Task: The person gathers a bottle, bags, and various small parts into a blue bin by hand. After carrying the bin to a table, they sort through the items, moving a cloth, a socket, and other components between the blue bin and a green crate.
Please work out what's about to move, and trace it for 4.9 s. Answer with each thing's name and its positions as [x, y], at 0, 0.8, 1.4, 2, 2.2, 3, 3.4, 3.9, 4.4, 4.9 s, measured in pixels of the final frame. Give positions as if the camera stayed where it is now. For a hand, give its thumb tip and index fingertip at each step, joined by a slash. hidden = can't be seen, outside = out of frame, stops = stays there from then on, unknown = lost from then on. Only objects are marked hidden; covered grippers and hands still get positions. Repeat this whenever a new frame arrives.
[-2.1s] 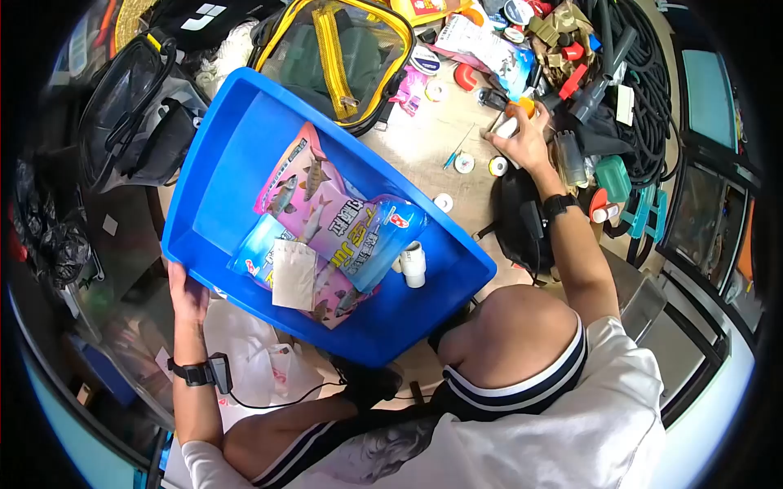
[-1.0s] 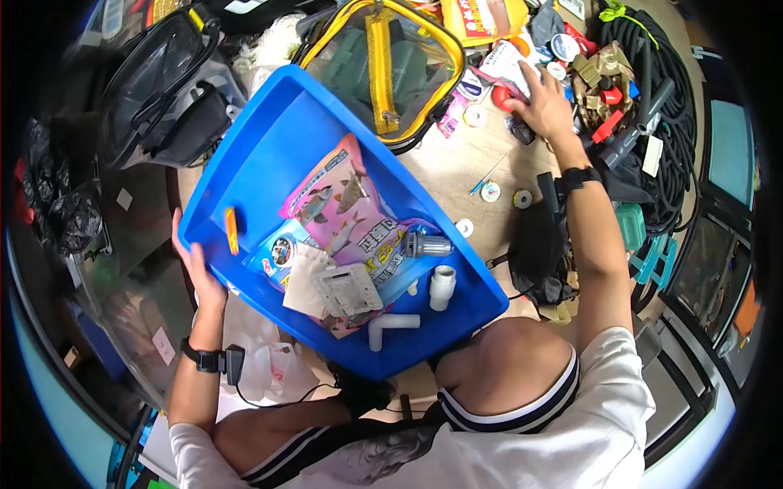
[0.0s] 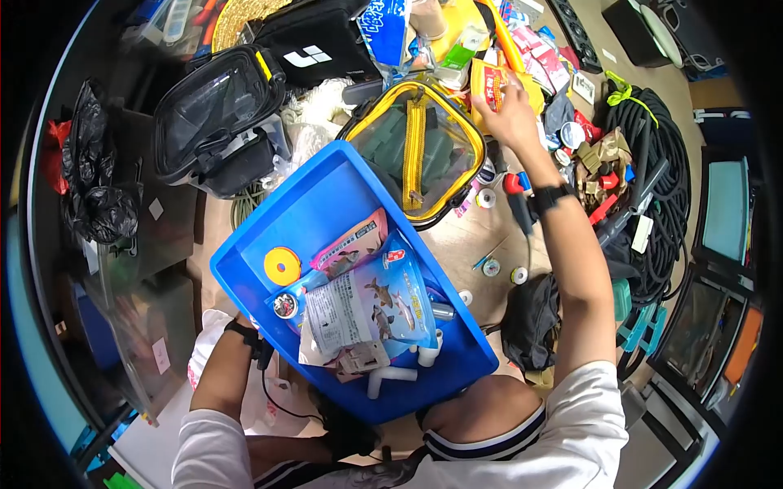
blue plastic bin: [352, 284] [355, 205] [360, 298] [361, 299] [363, 300] [355, 298] [353, 301] [362, 295] [359, 290] [358, 290]
yellow and red bag: [502, 88] [382, 311] [328, 250] [330, 250] [332, 251] [326, 253] [310, 283] [343, 253] stops
bottle of yellow liquid: hidden [501, 103] [443, 98] [447, 106] [443, 107] [515, 197] [280, 274] [283, 233] stops
long translucent tube: hidden hidden hidden hidden hidden [582, 138] [272, 254] [399, 222] stops
bunch of green and clear packets: [462, 49] [462, 49] hidden hidden hidden hidden hidden hidden [473, 130] [470, 121]
left hand: [278, 273]/[278, 255] [231, 312]/[170, 225] [327, 349]/[316, 278] [330, 344]/[317, 278] [332, 344]/[315, 278] [332, 332]/[305, 276] [301, 315]/[242, 279] [292, 315]/[258, 274] [298, 306]/[282, 280] unknown
right hand: [480, 98]/[503, 90] [480, 337]/[460, 332] [442, 124]/[450, 83] [448, 126]/[452, 94] [446, 128]/[450, 97] [524, 258]/[522, 159] [345, 288]/[300, 256] [497, 174]/[493, 141] [451, 201]/[455, 145] [484, 171]/[468, 141]

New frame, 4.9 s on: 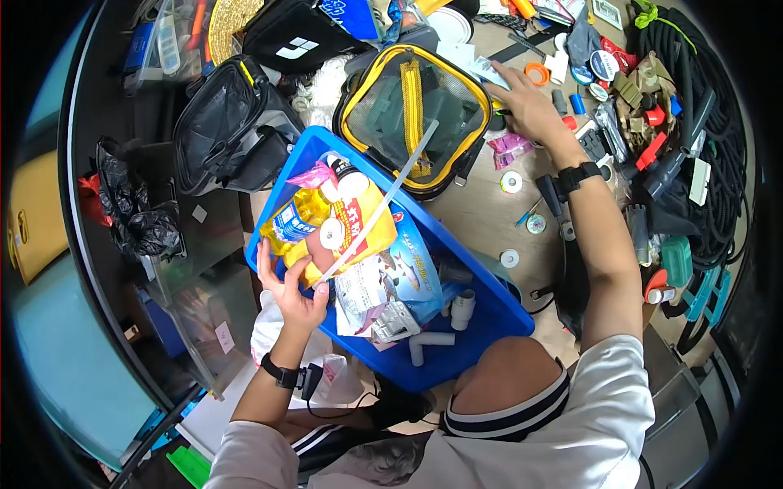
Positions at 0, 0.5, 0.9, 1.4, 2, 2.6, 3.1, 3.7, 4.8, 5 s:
blue plastic bin: [380, 261] [380, 262] [384, 262] [387, 260] [376, 261] [376, 262] [389, 263] [395, 269] [381, 261] [376, 262]
bunch of green and clear packets: [475, 67] [464, 62] [451, 54] [451, 51] [542, 72] [449, 324] [457, 295] stops
small pink packet: [509, 149] [509, 149] [509, 149] [509, 149] [509, 149] [509, 149] [509, 149] [509, 149] [509, 119] [522, 203]
right hand: [511, 118]/[484, 88] [503, 138]/[468, 84] [492, 100]/[457, 75] [472, 73]/[441, 61] [527, 95]/[529, 77] [482, 320]/[422, 305] [505, 264]/[499, 209] [510, 210]/[497, 165] [511, 128]/[508, 100] [515, 228]/[497, 175]

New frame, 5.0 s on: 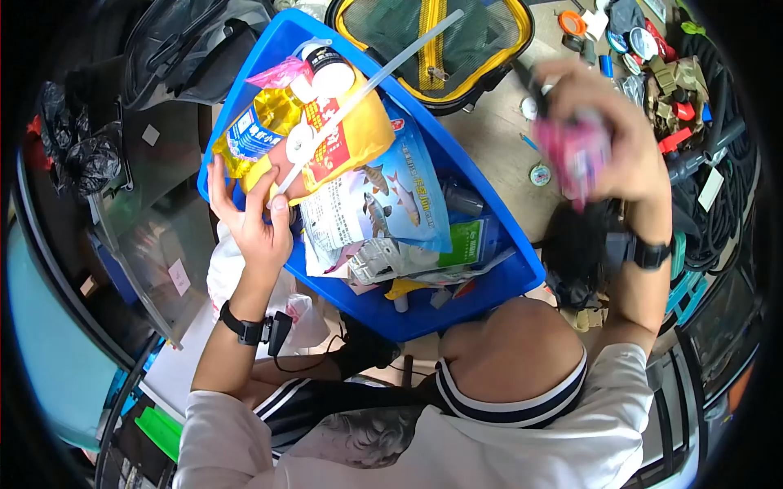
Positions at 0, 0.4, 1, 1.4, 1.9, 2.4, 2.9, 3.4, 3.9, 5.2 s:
small pink packet: [575, 149] [496, 292] [491, 282] stops
red pipe elbow with small spools: [594, 86] [594, 86] [573, 78] [552, 80] [526, 80] [539, 120] [370, 270] stops
small white line spool: [540, 175] [540, 175] [540, 175] [540, 175] [540, 175] [540, 175] [540, 175] [530, 172] [511, 145] [515, 132]
right hand: [561, 177]/[551, 108] [506, 304]/[468, 300] [524, 109]/[543, 68] [522, 108]/[519, 78] [511, 119]/[500, 90] [529, 164]/[512, 124] [454, 334]/[401, 335] [529, 172]/[523, 135] [517, 149]/[504, 137] [521, 142]/[500, 100]

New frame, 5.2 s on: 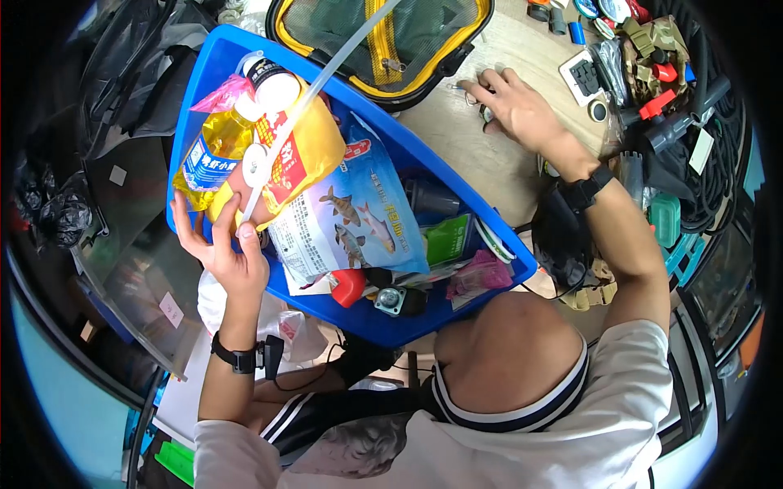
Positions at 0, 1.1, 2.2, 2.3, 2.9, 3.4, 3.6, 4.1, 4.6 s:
small white line spool: [487, 114] [448, 296] hidden hidden hidden hidden hidden hidden hidden
small white and yellow line spool: [552, 166] [552, 166] [507, 141] [507, 141] hidden hidden hidden hidden hidden
right hand: [495, 124]/[466, 83] [539, 135]/[539, 120] [520, 143]/[510, 126] [519, 144]/[511, 127] [441, 249]/[445, 205] [485, 118]/[470, 89] [524, 36]/[536, 14] outside outside

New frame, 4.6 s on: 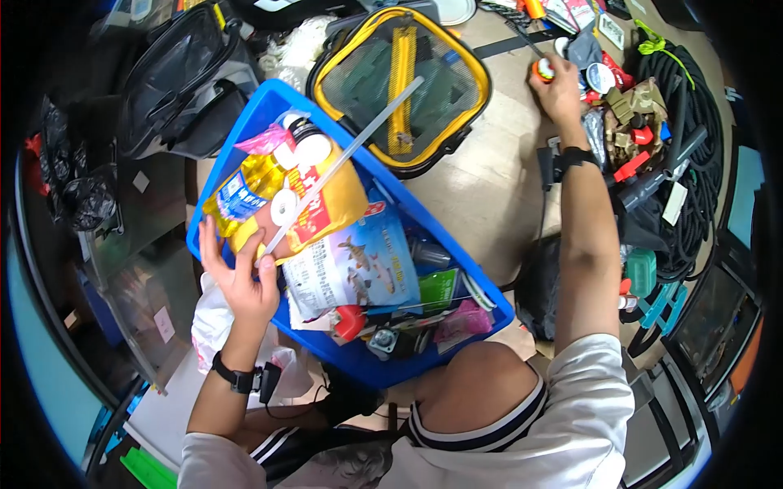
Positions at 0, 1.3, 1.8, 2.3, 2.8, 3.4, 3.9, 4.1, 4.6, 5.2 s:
blue plastic bin: [343, 244] [347, 247] [358, 249] [347, 243] [343, 241] [339, 241] [350, 245] [352, 249] [351, 248] [340, 246]
bunch of orange ring, white spool and fittings: [543, 71] [457, 290] [473, 304] stops
gray cloth: [584, 51] [584, 51] [583, 52] [550, 63] [515, 99] stops
orange tube: [533, 5] [533, 5] [533, 5] [533, 5] outside [518, 1] [527, 92] [466, 161] stops
dark gray pipe with fittings: [642, 189] [642, 189] [642, 189] [642, 189] [642, 189] [642, 189] [642, 189] [642, 189] [522, 120] [505, 134]
right hand: [533, 72]/[545, 54] [465, 348]/[424, 300] [558, 58]/[584, 33] [536, 76]/[542, 50] [506, 23]/outside [498, 57]/[508, 37] [521, 173]/[531, 155] [545, 177]/[573, 168] [464, 170]/[504, 128] [464, 176]/[497, 149]

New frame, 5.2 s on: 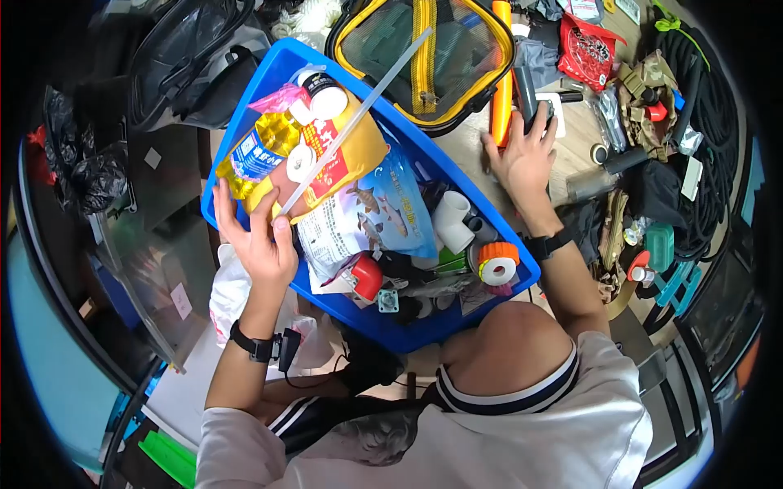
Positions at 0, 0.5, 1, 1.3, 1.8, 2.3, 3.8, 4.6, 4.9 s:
blue plastic bin: [361, 205] [370, 208] [360, 229] [360, 231] [350, 217] [342, 203] [342, 218] [344, 201] [337, 208]
orange tube: [502, 76] [502, 76] [502, 76] [502, 76] [502, 76] [502, 76] [653, 203] [272, 269] [296, 282]
dark gray pipe with fittings: [526, 95] [529, 104] [518, 115] [557, 108] [516, 151] [293, 255] [347, 247] stops
white wall socket: [551, 114] [551, 114] [551, 114] [551, 114] [551, 114] [551, 114] [540, 239] [386, 366] [382, 365]
left hand: [276, 215]/[272, 193] [280, 214]/[274, 191] [284, 213]/[278, 194] [284, 211]/[278, 193] [283, 213]/[276, 194] [291, 214]/[272, 193] [271, 220]/[255, 199] [197, 234]/[192, 218] [222, 234]/[190, 221]
right hand: [484, 138]/[517, 111] [494, 158]/[510, 117] [507, 165]/[504, 142] [534, 154]/[537, 137] [533, 240]/[560, 167] [414, 293]/[353, 264] [597, 271]/[617, 175] [363, 332]/[321, 263] [392, 293]/[342, 217]

